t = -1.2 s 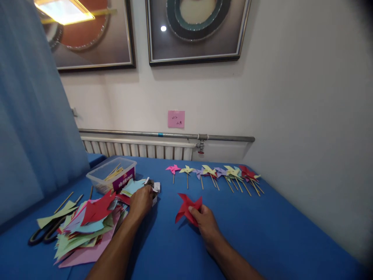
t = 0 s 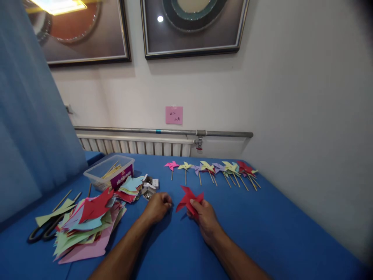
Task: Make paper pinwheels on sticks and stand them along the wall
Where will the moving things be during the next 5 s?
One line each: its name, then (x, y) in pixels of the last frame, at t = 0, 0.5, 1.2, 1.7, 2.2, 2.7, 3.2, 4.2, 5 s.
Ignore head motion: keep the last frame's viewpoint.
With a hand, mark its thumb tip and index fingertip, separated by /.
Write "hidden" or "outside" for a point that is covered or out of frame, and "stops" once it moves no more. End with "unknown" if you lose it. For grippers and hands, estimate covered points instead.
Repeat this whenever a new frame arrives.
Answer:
left hand: (168, 205)/(171, 205) (164, 205)/(167, 207) (166, 205)/(168, 207) (166, 203)/(166, 205) (183, 203)/(183, 206) stops
right hand: (189, 196)/(191, 203) (189, 197)/(191, 203) (189, 197)/(190, 203) (188, 198)/(189, 202) (187, 199)/(187, 197) (186, 199)/(185, 198) (184, 201)/(186, 201) (183, 201)/(185, 200) (184, 201)/(184, 199)

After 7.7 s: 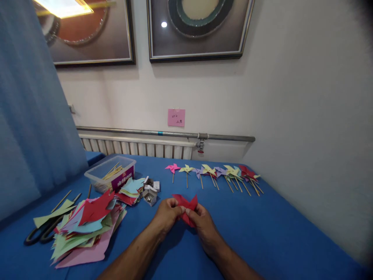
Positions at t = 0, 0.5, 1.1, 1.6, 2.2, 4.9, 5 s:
left hand: (187, 207)/(179, 209) (186, 209)/(180, 211) (188, 210)/(185, 212) (175, 190)/(175, 200) (170, 213)/(172, 216) unknown
right hand: (184, 207)/(182, 202) (184, 208)/(182, 203) (184, 209)/(181, 203) (187, 205)/(186, 203) (189, 204)/(191, 205) stops

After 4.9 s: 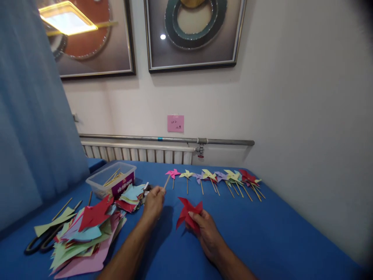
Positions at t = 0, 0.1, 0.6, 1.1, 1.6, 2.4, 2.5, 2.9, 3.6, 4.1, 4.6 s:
wooden stick: hidden (168, 191) (168, 195) (166, 210) (169, 203) (180, 214) (180, 214) (179, 211) (180, 211) hidden hidden

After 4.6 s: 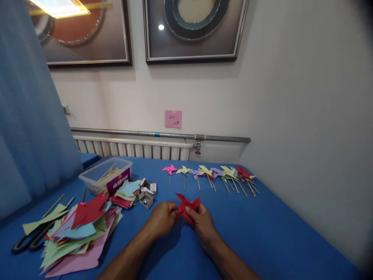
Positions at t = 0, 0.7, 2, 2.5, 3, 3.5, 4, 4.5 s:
left hand: (174, 213)/(175, 220) (173, 213)/(178, 218) (173, 213)/(178, 219) (174, 213)/(178, 218) (175, 208)/(175, 216) (176, 211)/(177, 218) (178, 210)/(178, 218) (182, 211)/(182, 215)

